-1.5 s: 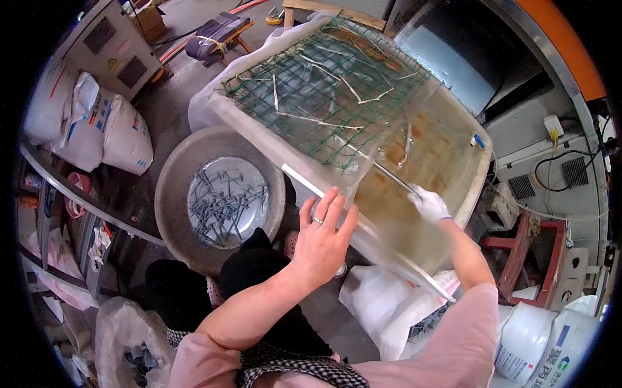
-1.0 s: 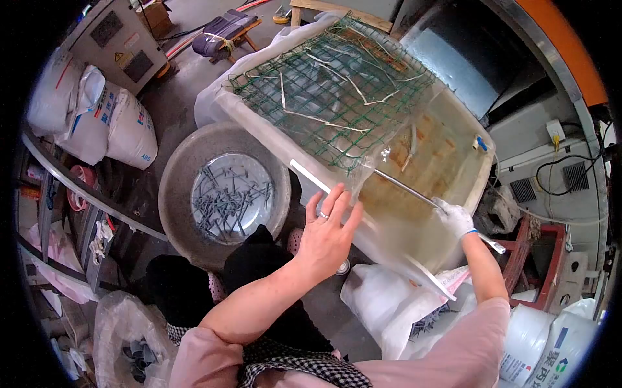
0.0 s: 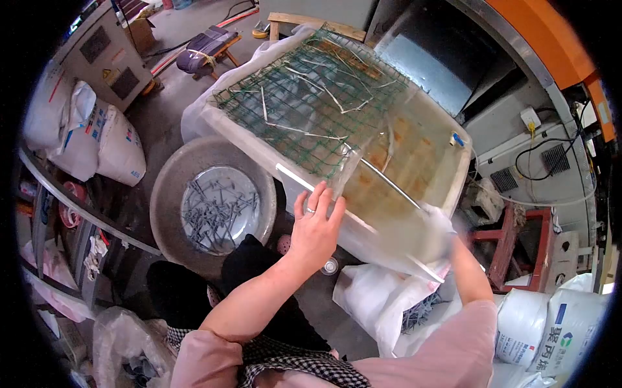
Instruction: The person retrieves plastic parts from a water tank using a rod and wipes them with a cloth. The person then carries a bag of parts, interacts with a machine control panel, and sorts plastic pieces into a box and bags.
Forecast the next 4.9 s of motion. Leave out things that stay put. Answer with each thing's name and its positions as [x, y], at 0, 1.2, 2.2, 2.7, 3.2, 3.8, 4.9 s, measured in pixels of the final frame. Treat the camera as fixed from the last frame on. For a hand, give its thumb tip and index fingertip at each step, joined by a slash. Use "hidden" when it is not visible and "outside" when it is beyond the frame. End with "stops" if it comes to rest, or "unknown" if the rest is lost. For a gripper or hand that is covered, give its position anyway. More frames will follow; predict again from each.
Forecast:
long metal rod: [400, 191] [435, 181] hidden hidden hidden hidden hidden
large plastic-lined sack of gray fittings: [131, 354] [131, 354] [131, 354] [131, 354] outside hidden [110, 387]
left hand: [335, 221]/[340, 202] [244, 227]/[237, 202] [152, 273]/[139, 264] [159, 385]/outside outside unknown
right hand: [419, 212]/[419, 207] [488, 231]/[490, 228] [189, 101]/[181, 97] [132, 315]/[125, 296] [125, 337]/[112, 313] unknown

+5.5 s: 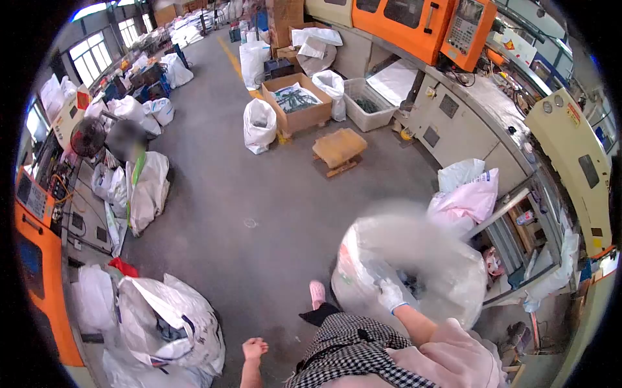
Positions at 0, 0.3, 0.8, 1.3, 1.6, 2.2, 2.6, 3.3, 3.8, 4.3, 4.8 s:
large plastic-lined sack of gray fittings: [408, 275] [407, 261] [413, 241] [413, 241] [413, 241] [413, 241] [413, 241] [413, 241] hidden hidden hidden
left hand: [261, 340]/[263, 340] [250, 303]/[253, 304] [218, 215]/[217, 212] [248, 136]/[247, 136] [286, 104]/[285, 105] [328, 74]/[327, 76] [362, 76]/[361, 77] [377, 72]/[376, 74] [351, 76]/[351, 78] [312, 99]/[312, 102] [288, 93]/[283, 94]
right hand: [378, 290]/[377, 284] [327, 230]/[325, 222] [321, 179]/[325, 179] [336, 131]/[339, 135] [342, 79]/[343, 81] [399, 51]/[405, 48] [449, 21]/[455, 16] [436, 36]/[440, 32] [416, 90]/[417, 92] [377, 85]/[380, 88] [316, 82]/[316, 82]

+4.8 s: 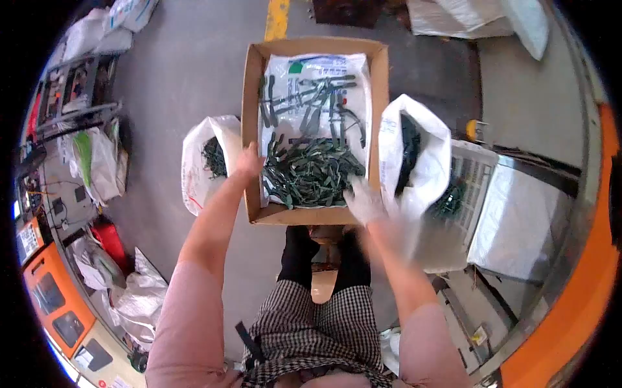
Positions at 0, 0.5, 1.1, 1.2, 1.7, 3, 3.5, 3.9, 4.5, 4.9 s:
bunch of green molded plastic parts: [447, 201] [447, 201] [447, 201] [447, 201] [447, 201] [447, 201] [431, 187] [426, 182] [465, 222] [317, 112]
green plastic sprue with strips: [338, 114] [337, 120] [342, 149] [344, 148] hidden hidden hidden hidden hidden hidden
green plastic sprue with strips: [313, 112] [313, 112] [313, 104] [314, 104] [288, 137] hidden hidden hidden hidden hidden
green plastic sprue with strips: [328, 82] [328, 82] [328, 82] [328, 82] [323, 97] hidden hidden hidden hidden hidden
left hand: [263, 158]/[255, 147] [277, 133]/[275, 119] [305, 110]/[299, 99] [312, 109]/[307, 95] [316, 156]/[323, 143] [441, 207]/[433, 205] [433, 171]/[420, 175] [442, 183]/[434, 186] [460, 232]/[459, 228] [363, 129]/[357, 126]
right hand: [348, 193]/[353, 178] [330, 101]/[339, 88] [313, 164]/[314, 155] [314, 157]/[316, 148] [332, 107]/[342, 94] [442, 238]/[446, 240] [458, 202]/[455, 206] [447, 192]/[442, 191] [476, 244]/[481, 241] [415, 148]/[427, 141]

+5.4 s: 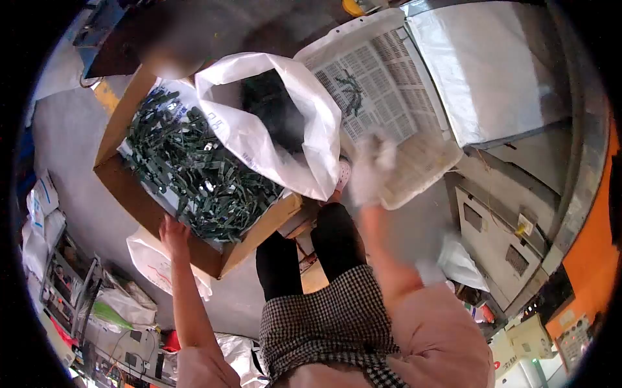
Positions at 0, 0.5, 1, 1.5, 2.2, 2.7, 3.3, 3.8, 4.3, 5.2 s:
bunch of green molded plastic parts: [177, 150] [177, 150] [160, 148] [171, 214] stops
green plastic sprue with strips: [350, 93] [308, 120] [284, 137] hidden hidden hidden hidden hidden hidden hidden
green plastic sprue with strips: hidden hidden hidden hidden [201, 203] [199, 239] [225, 252] [207, 249] [227, 245] [231, 246]
left hand: [165, 216]/[167, 216] [213, 215]/[198, 218] [164, 155]/[150, 161] [210, 255]/[208, 251] [197, 222]/[195, 218] [200, 243]/[185, 242] [220, 255]/[201, 254] [215, 243]/[213, 244] [205, 245]/[217, 245] [229, 261]/[228, 260]
right hand: [354, 139]/[360, 132] [366, 118]/[369, 114] [291, 161]/[289, 148] [210, 214]/[211, 192] [216, 199]/[217, 191] [210, 236]/[196, 226] [236, 246]/[229, 249] [239, 253]/[210, 241] [240, 246]/[213, 243] [233, 242]/[221, 234]

